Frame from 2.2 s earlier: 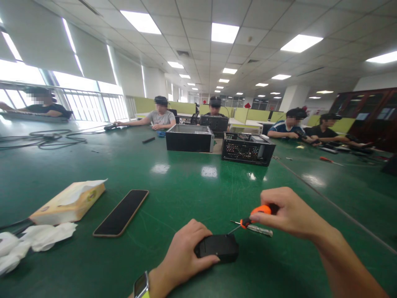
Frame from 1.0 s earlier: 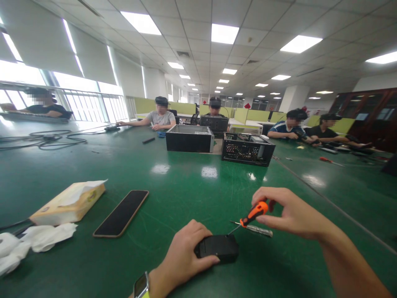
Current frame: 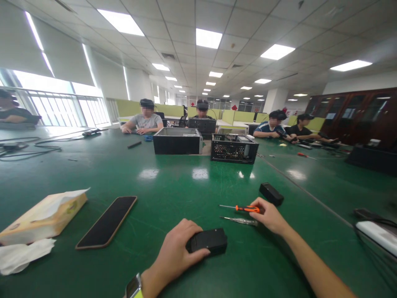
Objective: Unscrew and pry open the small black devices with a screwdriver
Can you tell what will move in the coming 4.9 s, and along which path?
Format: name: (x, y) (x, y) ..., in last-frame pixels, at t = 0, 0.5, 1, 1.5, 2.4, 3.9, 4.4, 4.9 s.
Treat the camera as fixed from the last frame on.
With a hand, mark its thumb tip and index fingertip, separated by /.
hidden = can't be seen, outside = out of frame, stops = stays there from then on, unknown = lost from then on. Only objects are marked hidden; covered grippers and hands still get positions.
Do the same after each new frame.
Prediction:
orange and black screwdriver: (244, 209) (243, 209) (238, 221) (238, 225) (223, 227) (224, 219) (225, 218) (221, 227)
right hand: (249, 214)/(251, 210) (247, 213)/(247, 211) (244, 215)/(240, 214) (244, 218)/(241, 216) (227, 221)/(221, 214) (223, 209)/(227, 212) (223, 209)/(228, 211) (220, 221)/(213, 212)

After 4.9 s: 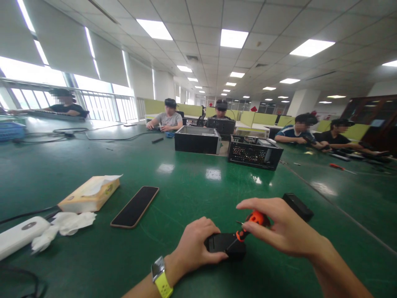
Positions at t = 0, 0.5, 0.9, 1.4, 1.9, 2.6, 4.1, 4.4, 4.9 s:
right hand: (245, 225)/(237, 213) (249, 227)/(249, 220) (251, 221)/(239, 205) (247, 227)/(273, 227) (257, 226)/(249, 216) (263, 228)/(249, 220) (265, 227)/(253, 222) (251, 224)/(276, 232) (262, 224)/(251, 221)

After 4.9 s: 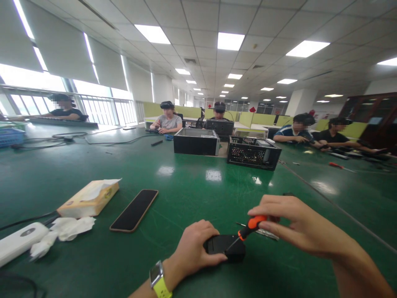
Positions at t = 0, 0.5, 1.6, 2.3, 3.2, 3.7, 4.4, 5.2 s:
orange and black screwdriver: (246, 232) (245, 229) (246, 230) (254, 227) (252, 216) stops
clear tester screwdriver: (262, 232) (262, 232) (262, 232) (262, 232) (257, 231) (263, 258) (256, 247) (252, 249)
left hand: (227, 260)/(220, 240) (227, 261)/(221, 241) (228, 260)/(220, 240) (227, 260)/(221, 241) (227, 258)/(221, 239) (228, 256)/(221, 239) (226, 253)/(219, 239) (225, 252)/(219, 235)
right hand: (259, 225)/(249, 222) (263, 224)/(247, 218) (263, 226)/(248, 223) (267, 216)/(259, 213) (265, 238)/(267, 236) (277, 255)/(275, 258) (262, 256)/(261, 255) (256, 260)/(259, 260)

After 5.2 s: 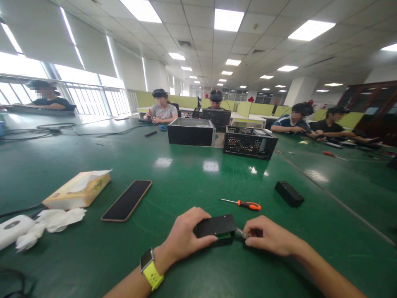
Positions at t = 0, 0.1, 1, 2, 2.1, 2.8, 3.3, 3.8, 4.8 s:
small black box device: (216, 227) (215, 228) (217, 232) (217, 232) (216, 233) (217, 232) (217, 232) (217, 231) (261, 182)
left hand: (216, 238)/(211, 222) (216, 239)/(211, 224) (215, 250)/(211, 224) (214, 244)/(211, 225) (214, 246)/(212, 226) (204, 242)/(207, 226) (206, 244)/(207, 224) (206, 243)/(207, 219) (200, 215)/(201, 211)
right hand: (247, 245)/(250, 244) (253, 240)/(252, 240) (228, 245)/(223, 222) (229, 246)/(224, 224) (229, 245)/(224, 224) (229, 247)/(224, 225) (228, 244)/(224, 225) (228, 248)/(224, 226) (285, 189)/(299, 186)

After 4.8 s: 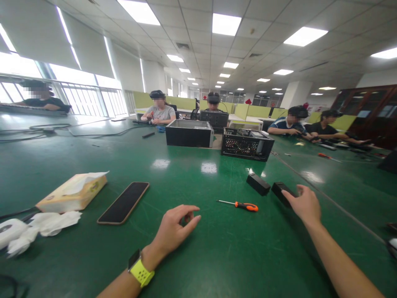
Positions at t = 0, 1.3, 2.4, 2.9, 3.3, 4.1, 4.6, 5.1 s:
orange and black screwdriver: (242, 204) (242, 204) (260, 198) (255, 211) (256, 211) (237, 205) (246, 208) (240, 206)
small black box device: (284, 194) (217, 241) stops
left hand: (198, 217)/(199, 212) (214, 252)/(214, 234) stops
right hand: (281, 190)/(295, 187) (249, 220)/(240, 216) (274, 192)/(265, 196) (268, 199)/(263, 205) (271, 201)/(266, 204) (236, 203)/(235, 200) (242, 205)/(239, 192) (243, 206)/(234, 195)

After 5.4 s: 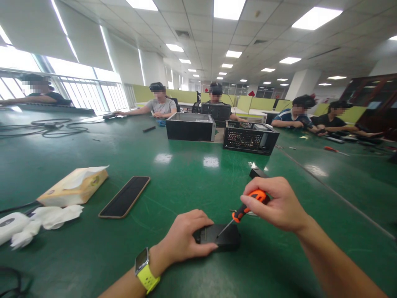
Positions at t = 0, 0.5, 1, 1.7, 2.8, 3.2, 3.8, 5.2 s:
orange and black screwdriver: (242, 210) (240, 214) (239, 216) (241, 231) (236, 218) (236, 219) (238, 219) (241, 223)
right hand: (242, 198)/(247, 203) (238, 202)/(243, 207) (240, 210)/(240, 208) (243, 237)/(248, 226) (242, 220)/(231, 204) (243, 220)/(233, 205) (241, 219)/(233, 203) (245, 223)/(234, 207)

